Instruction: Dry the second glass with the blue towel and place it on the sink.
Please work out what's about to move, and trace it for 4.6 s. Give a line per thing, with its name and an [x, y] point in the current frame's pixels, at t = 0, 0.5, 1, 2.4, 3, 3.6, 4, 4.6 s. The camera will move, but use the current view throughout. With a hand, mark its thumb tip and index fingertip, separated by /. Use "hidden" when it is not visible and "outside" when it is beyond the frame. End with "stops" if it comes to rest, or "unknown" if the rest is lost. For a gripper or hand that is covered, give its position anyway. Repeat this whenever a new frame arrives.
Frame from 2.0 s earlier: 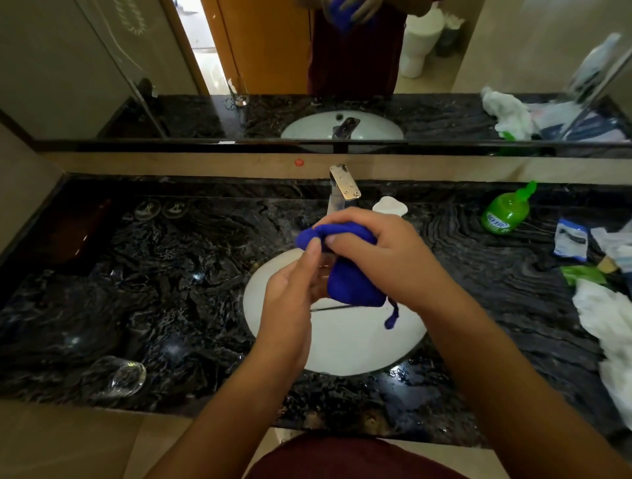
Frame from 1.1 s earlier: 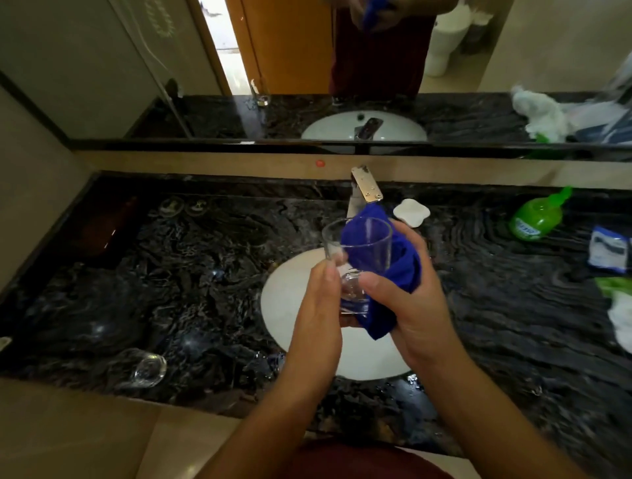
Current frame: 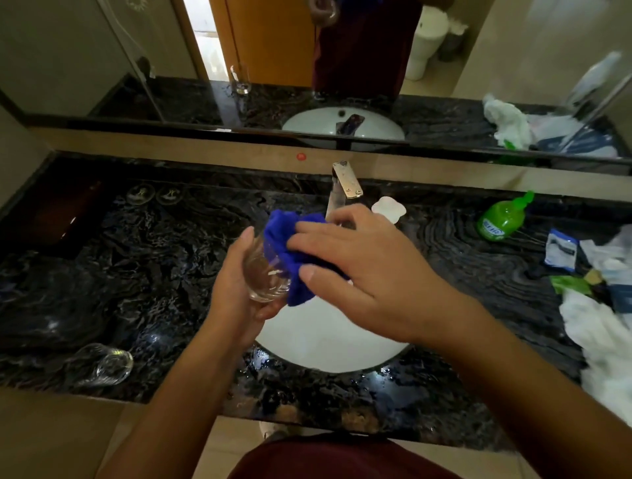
clear drinking glass: [269, 267] [296, 272] [288, 258] [265, 272] [257, 265] [233, 337] [191, 371] [131, 378]
blue towel: [294, 252] [316, 292] [321, 280] [296, 274] [340, 267] [263, 321] [228, 343] [167, 356]
left hand: [258, 224]/[291, 240] [278, 238]/[284, 250] [251, 223]/[275, 224] [236, 244]/[251, 261] [226, 233]/[249, 253] [219, 326]/[230, 334] [176, 381]/[171, 346] [144, 402]/[117, 354]
right hand: [301, 268]/[282, 249] [311, 314]/[289, 272] [306, 284]/[315, 301] [317, 287]/[289, 257] [350, 265]/[346, 267] [240, 366]/[225, 304] [216, 387]/[196, 336] [145, 399]/[133, 338]

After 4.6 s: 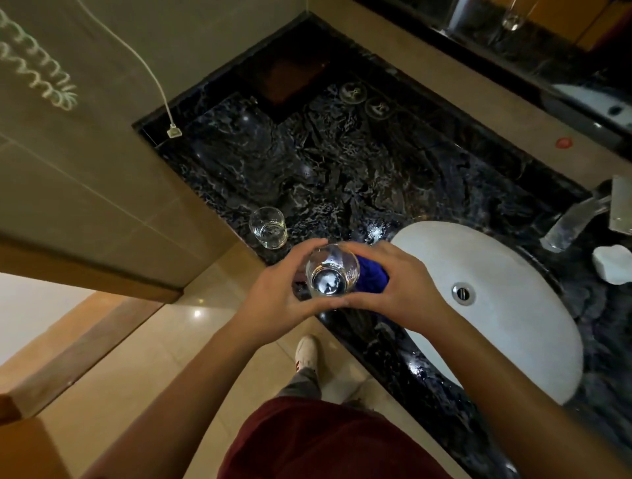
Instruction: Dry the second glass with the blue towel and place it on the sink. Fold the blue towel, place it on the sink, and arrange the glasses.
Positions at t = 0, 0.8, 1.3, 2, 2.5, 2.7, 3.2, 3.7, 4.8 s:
clear drinking glass: [331, 272] [297, 265] stops
blue towel: [369, 276] [324, 262] [333, 264] [409, 264] [452, 287] [456, 296] [448, 283] [389, 234] [338, 260]
left hand: [345, 304]/[329, 244] [306, 288]/[291, 248] [299, 283]/[284, 241] [418, 260]/[418, 248] [454, 268]/[452, 287] [467, 289]/[468, 256] [467, 323]/[451, 303] [373, 218]/[384, 202] [323, 247]/[347, 233]
right hand: [339, 299]/[345, 238] [309, 278]/[308, 241] [319, 276]/[318, 238] [429, 297]/[473, 238] [496, 314]/[521, 309] [506, 308]/[539, 311] [510, 258]/[528, 286] [416, 227]/[435, 226] [348, 270]/[365, 262]

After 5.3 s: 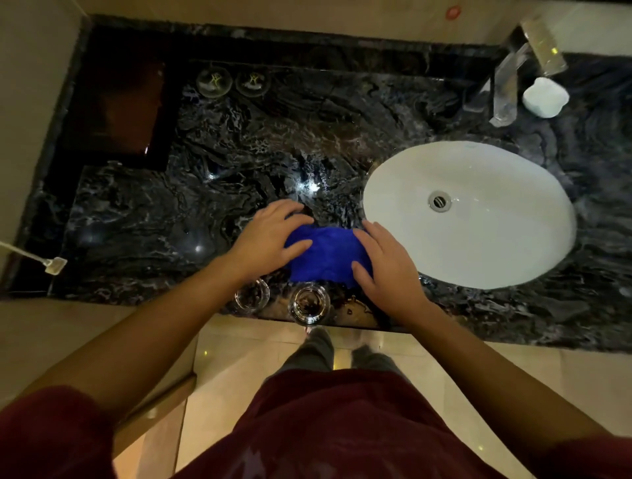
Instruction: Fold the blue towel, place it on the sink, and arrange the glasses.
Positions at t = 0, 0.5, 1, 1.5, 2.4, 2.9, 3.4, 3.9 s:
clear drinking glass: [310, 303] [310, 303] [308, 304] [308, 277] [272, 57] [243, 32] [243, 53] [246, 56]
clear drinking glass: [251, 294] [251, 294] [245, 293] [240, 272] [181, 73] [189, 36] [202, 53] [208, 57]
left hand: [310, 242]/[309, 220] [254, 316]/[206, 272] [267, 310]/[226, 272] [265, 286]/[220, 247] [203, 81]/[170, 40] [208, 49]/[180, 8] [216, 65]/[195, 32] [221, 71]/[200, 35]
right hand: [354, 262]/[360, 230] [318, 328]/[319, 263] [306, 329]/[307, 276] [296, 313]/[299, 249] [250, 72]/[280, 23] [227, 46]/[253, 7] [229, 65]/[254, 34] [234, 73]/[256, 39]

